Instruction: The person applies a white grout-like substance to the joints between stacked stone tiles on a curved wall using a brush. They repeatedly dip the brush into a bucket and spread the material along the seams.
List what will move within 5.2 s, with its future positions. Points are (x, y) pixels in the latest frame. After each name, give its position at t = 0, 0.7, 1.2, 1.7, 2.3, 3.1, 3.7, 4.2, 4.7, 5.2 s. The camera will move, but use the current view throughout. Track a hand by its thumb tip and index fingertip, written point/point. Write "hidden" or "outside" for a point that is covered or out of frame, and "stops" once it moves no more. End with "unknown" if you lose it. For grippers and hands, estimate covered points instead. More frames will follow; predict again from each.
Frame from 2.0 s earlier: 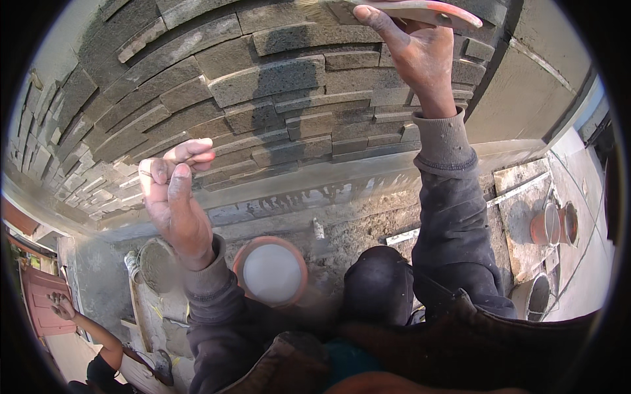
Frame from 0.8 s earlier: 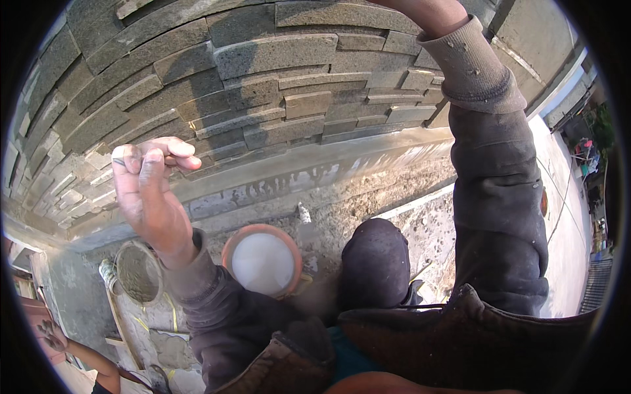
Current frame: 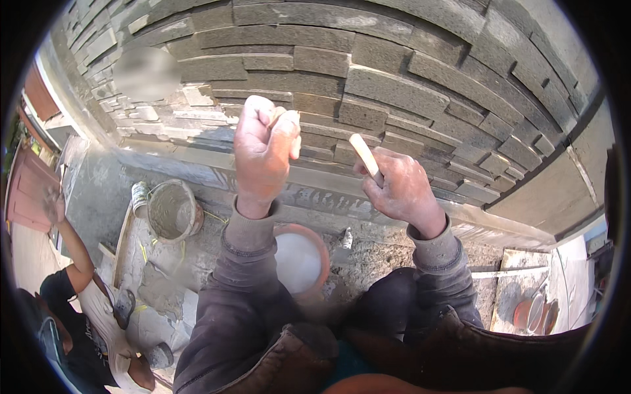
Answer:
wooden paintbrush with red-tipped handle: (369, 161) (327, 209) (319, 219) (327, 218) (315, 227) (287, 212) stops
left hand: (295, 114)/(275, 118) (298, 118)/(279, 118) (304, 113)/(297, 143) (323, 129)/(325, 114) (316, 142)/(327, 108) (300, 139)/(313, 112) (305, 152)/(326, 126) (304, 146)/(319, 121) stops
right hand: (372, 179)/(369, 166) (331, 220)/(325, 214) (323, 229)/(320, 221) (326, 226)/(319, 219) (320, 238)/(317, 228) (304, 228)/(300, 221) (303, 233)/(307, 221) (302, 227)/(300, 217) stops

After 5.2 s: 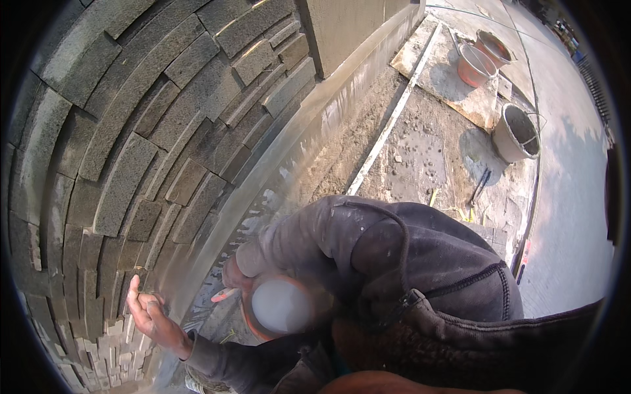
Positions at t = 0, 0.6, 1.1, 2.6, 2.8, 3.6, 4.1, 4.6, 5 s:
wooden paintbrush with red-tipped handle: (227, 294) (235, 287) (234, 287) (229, 283) (225, 278) (279, 292) (282, 307) (197, 254) (193, 254)
left hand: (149, 297)/(131, 272) (147, 310)/(133, 287) (145, 314)/(133, 292) (145, 322)/(134, 306) (142, 322)/(132, 307) unknown
right hand: (250, 288)/(241, 280) (254, 289)/(246, 283) (254, 283)/(248, 278) (243, 302)/(244, 284) (237, 298)/(233, 290) (279, 302)/(279, 295) (283, 311)/(277, 309) (203, 257)/(198, 259) (176, 271)/(173, 270)

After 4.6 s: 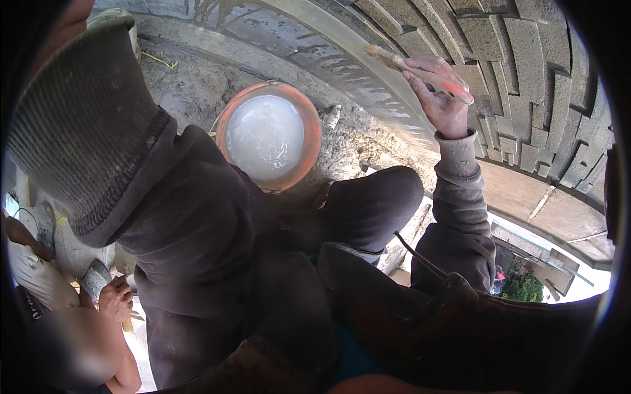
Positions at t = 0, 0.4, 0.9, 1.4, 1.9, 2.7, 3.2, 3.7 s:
wooden paintbrush with red-tipped handle: (416, 71) (397, 50) (374, 29) (446, 102) outside outside outside outside
right hand: (406, 74)/(406, 66) outside (364, 29)/(364, 23) (437, 91)/(441, 90) outside outside outside outside

